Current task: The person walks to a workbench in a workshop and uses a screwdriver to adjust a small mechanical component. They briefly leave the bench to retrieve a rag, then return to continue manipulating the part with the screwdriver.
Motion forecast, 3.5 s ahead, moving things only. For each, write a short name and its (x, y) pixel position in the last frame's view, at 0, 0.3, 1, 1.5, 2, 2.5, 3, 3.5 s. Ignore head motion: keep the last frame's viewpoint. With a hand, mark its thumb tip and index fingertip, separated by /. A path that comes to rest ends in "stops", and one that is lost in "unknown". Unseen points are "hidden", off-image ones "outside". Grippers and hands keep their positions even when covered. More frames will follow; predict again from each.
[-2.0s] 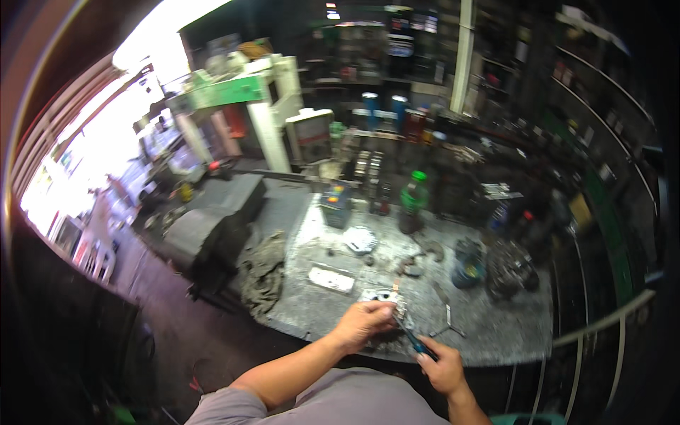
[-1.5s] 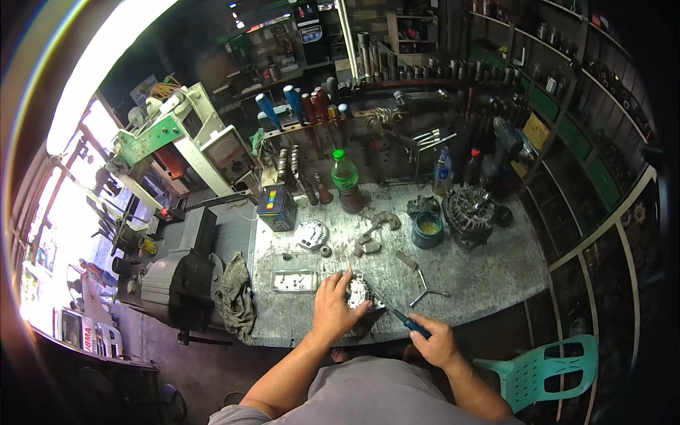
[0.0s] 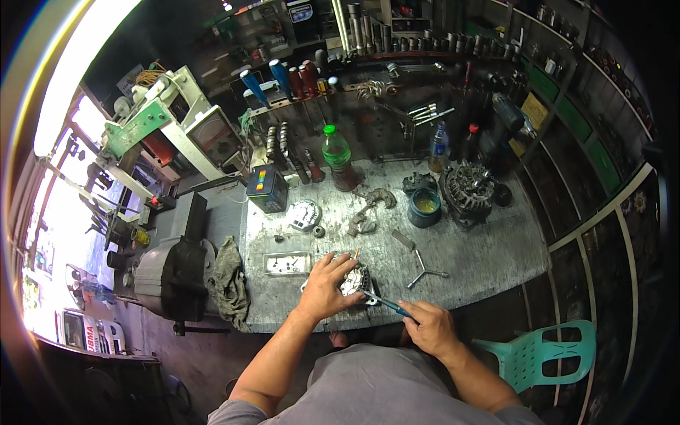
blue-handled screwdriver: (394, 307) (400, 306) (404, 292) (399, 298) (403, 298) (390, 309) stops
left hand: (359, 295)/(355, 260) (364, 296)/(360, 260) (370, 288)/(368, 253) (367, 292)/(367, 255) (367, 292)/(366, 255) (361, 297)/(360, 264) (358, 299)/(357, 263) (356, 297)/(352, 254)
right hand: (404, 320)/(400, 303) (408, 316)/(415, 306) (415, 302)/(423, 295) (407, 312)/(418, 302) (407, 313)/(418, 302) (399, 319)/(405, 313) (396, 322)/(403, 314) (396, 324)/(399, 311)

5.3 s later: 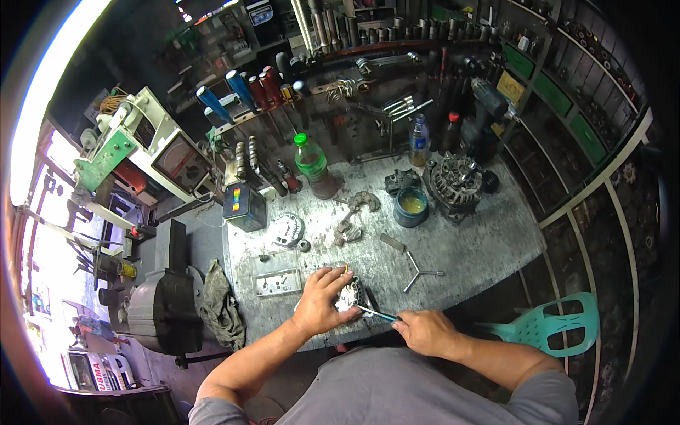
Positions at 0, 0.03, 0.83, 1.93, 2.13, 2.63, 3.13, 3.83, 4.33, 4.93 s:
blue-handled screwdriver: (386, 317) (386, 316) (423, 329) (423, 323) (418, 320) (377, 328) (379, 330) (387, 323) (395, 312) (390, 323)
left hand: (356, 310)/(350, 272) (356, 310)/(350, 272) (352, 308)/(351, 268) (255, 273)/(250, 271) (255, 274)/(253, 269) (325, 313)/(325, 307) (331, 316)/(333, 309) (341, 307)/(346, 298) (352, 300)/(336, 273) (350, 308)/(344, 284)
right hand: (395, 322)/(403, 322) (395, 323)/(403, 323) (421, 340)/(429, 335) (424, 338)/(427, 333) (419, 336)/(421, 321) (383, 341)/(380, 321) (387, 343)/(384, 322) (391, 336)/(390, 316) (403, 324)/(401, 309) (399, 332)/(396, 318)

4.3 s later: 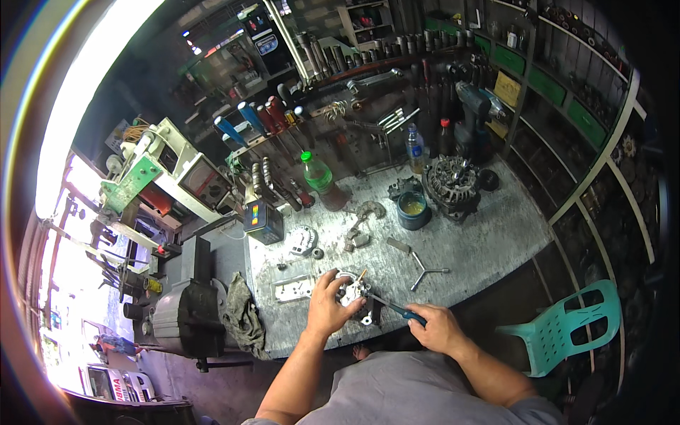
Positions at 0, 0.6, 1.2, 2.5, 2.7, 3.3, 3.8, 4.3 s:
right hand: (409, 321)/(407, 307) (406, 329)/(403, 316) (404, 327)/(400, 315) (401, 329)/(409, 322) (403, 327)/(412, 317) stops

